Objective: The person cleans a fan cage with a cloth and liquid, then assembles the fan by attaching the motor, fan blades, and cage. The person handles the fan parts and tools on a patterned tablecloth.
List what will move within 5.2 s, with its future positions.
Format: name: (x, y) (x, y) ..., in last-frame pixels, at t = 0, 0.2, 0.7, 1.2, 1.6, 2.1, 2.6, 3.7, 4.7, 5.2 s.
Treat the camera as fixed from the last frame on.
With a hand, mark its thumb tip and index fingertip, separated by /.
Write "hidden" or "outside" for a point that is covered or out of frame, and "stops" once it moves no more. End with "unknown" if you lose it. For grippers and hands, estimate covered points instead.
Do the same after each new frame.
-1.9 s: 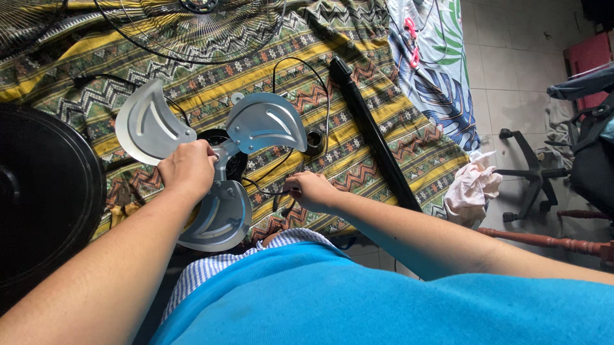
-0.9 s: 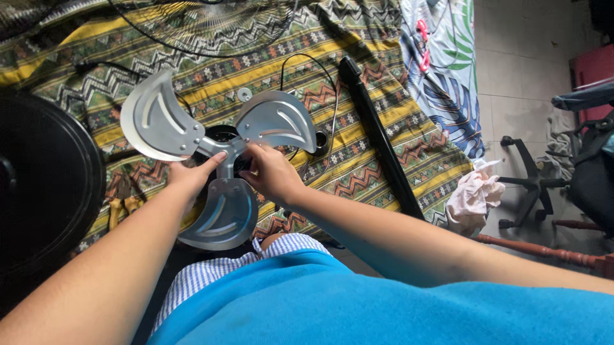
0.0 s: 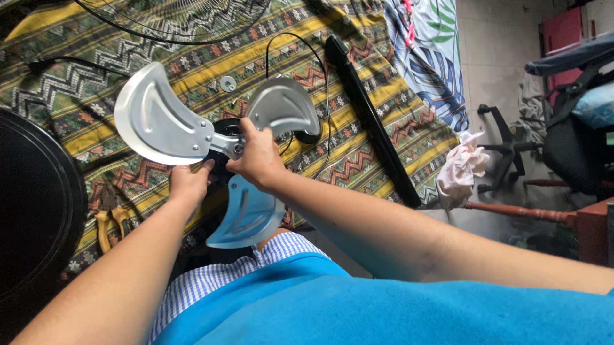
silver three-blade fan propeller: (232, 147) (235, 146) (255, 157) (235, 155) (238, 149) (232, 159) (234, 157) (224, 155) (224, 155) (218, 164)
black fan motor: (224, 153) (227, 152) (237, 149) (222, 151) (225, 160) (215, 152) (225, 160) (224, 157) (224, 157) (221, 163)
left hand: (214, 163)/(210, 162) (209, 162)/(210, 157) (160, 135)/(176, 130) (219, 153)/(215, 134) (219, 154)/(222, 145) (167, 134)/(176, 124) (138, 55)/(144, 31) (225, 184)/(212, 145) (213, 178)/(199, 160) (206, 185)/(195, 165)
right hand: (229, 166)/(241, 128) (237, 166)/(239, 125) (273, 155)/(249, 141) (234, 149)/(248, 124) (235, 160)/(240, 131) (242, 170)/(224, 165) (243, 180)/(226, 183) (255, 162)/(262, 168) (258, 170)/(259, 162) (260, 142)/(248, 148)

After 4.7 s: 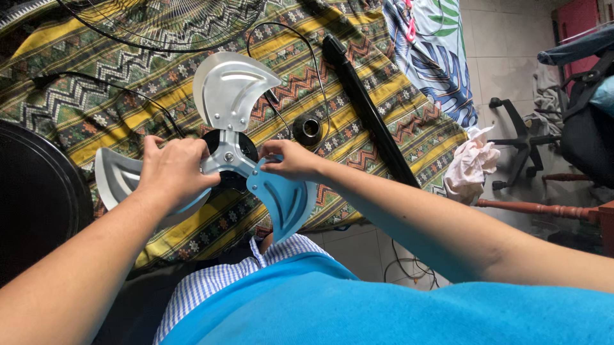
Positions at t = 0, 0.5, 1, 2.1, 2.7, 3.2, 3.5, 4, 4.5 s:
silver three-blade fan propeller: (227, 156) (221, 165) (222, 167) (18, 192) (34, 186) (27, 207) stops
black fan motor: (228, 158) (225, 164) (226, 164) (235, 153) (248, 153) (243, 157) (253, 162) (251, 157) (248, 158)
left hand: (218, 179)/(204, 162) (211, 186)/(200, 166) (217, 188)/(203, 166) (73, 198)/(43, 198) (82, 186)/(27, 174) (241, 191)/(250, 133) (245, 189)/(253, 140) (249, 188)/(251, 138) (245, 186)/(245, 135)
right hand: (262, 170)/(263, 162) (263, 142)/(252, 149) (260, 135)/(248, 148) (258, 155)/(252, 133) (258, 167)/(275, 131) (243, 165)/(270, 144) (248, 169)/(269, 147) (250, 170)/(263, 143) (262, 169)/(240, 156)

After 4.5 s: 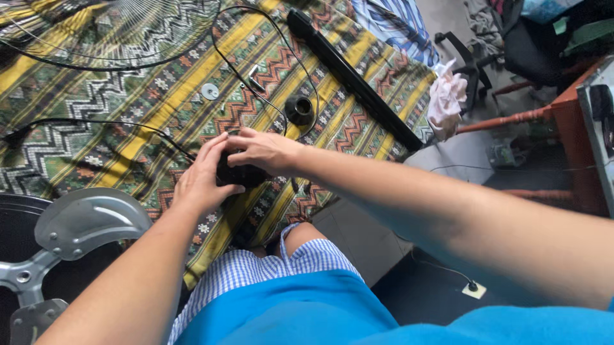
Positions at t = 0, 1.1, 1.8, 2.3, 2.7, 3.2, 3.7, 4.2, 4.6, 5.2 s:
left hand: (243, 192)/(229, 140) (240, 191)/(216, 125) (234, 196)/(212, 131) (237, 199)/(219, 136) (235, 198)/(216, 137) (237, 197)/(218, 136) (237, 199)/(218, 135) (237, 198)/(216, 136) stops
right hand: (255, 170)/(229, 163) (236, 172)/(250, 142) (254, 176)/(222, 149) (240, 180)/(231, 153) (243, 182)/(227, 141) (246, 168)/(219, 160) (239, 180)/(235, 151) (234, 182)/(239, 142) (250, 180)/(232, 186) (241, 178)/(225, 177)

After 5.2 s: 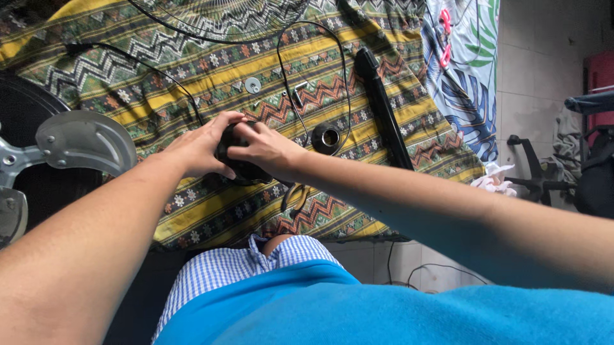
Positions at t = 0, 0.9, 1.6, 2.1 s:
right hand: (246, 161)/(232, 154) (256, 161)/(230, 142) (254, 170)/(237, 145) (262, 174)/(245, 172)

